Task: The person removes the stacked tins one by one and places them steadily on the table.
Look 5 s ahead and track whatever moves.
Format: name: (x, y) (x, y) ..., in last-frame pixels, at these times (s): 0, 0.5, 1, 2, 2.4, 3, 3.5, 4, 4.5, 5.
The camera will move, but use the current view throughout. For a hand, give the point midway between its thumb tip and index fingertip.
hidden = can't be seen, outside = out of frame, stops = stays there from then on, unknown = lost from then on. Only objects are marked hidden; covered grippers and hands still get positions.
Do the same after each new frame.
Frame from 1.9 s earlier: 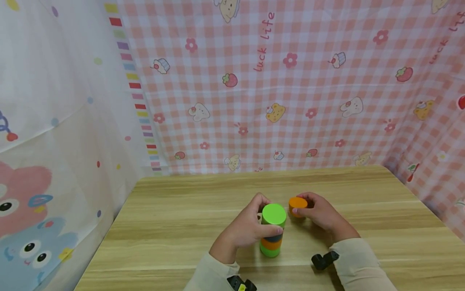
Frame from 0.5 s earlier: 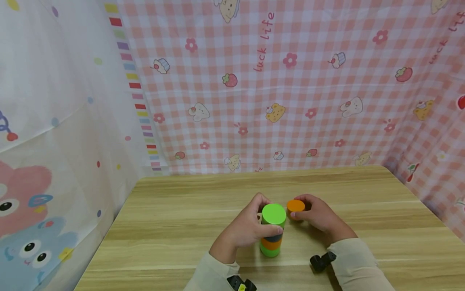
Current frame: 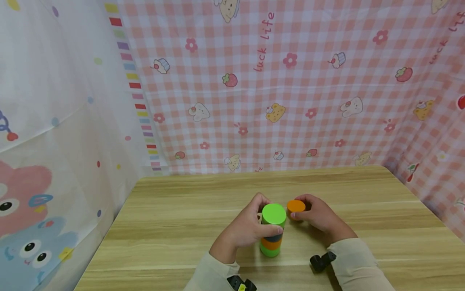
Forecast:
right hand: (288, 205) (288, 207) (288, 208) (290, 203) (290, 202) (290, 202) (290, 200) (289, 193) (285, 187) (276, 193)

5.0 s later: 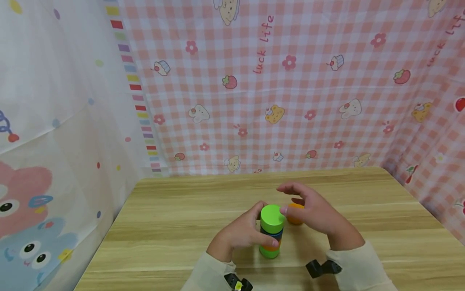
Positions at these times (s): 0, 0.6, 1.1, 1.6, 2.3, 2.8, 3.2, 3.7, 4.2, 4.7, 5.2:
round lime green tin: (272, 219) (272, 219) (272, 219) (272, 219) (277, 214) (279, 213) (279, 213) (280, 212) stops
right hand: (276, 195) (269, 209) (268, 212) (267, 214) (273, 209) (273, 209) stops

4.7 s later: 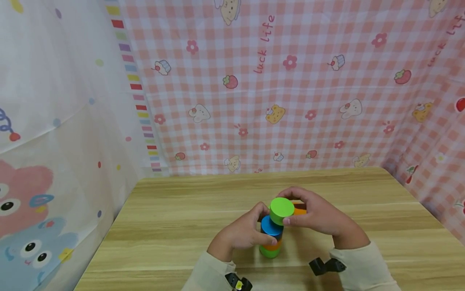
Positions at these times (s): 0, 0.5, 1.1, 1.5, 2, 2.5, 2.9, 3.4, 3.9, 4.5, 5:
round lime green tin: (282, 211) (282, 210) (284, 209) (284, 209) (285, 209) (287, 208) (287, 207) (289, 206) stops
right hand: (276, 206) (276, 206) (278, 205) (278, 205) (279, 204) (281, 203) (281, 203) (282, 202) stops

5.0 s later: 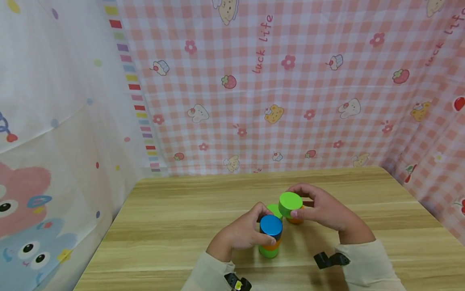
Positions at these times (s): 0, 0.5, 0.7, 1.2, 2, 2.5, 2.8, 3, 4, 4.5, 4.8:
round lime green tin: (291, 205) (292, 204) (293, 204) (294, 202) (296, 201) (296, 201) (297, 200) (297, 201) (300, 200) stops
right hand: (284, 200) (285, 200) (285, 199) (288, 198) (289, 197) (290, 197) (291, 196) (291, 196) (293, 195) stops

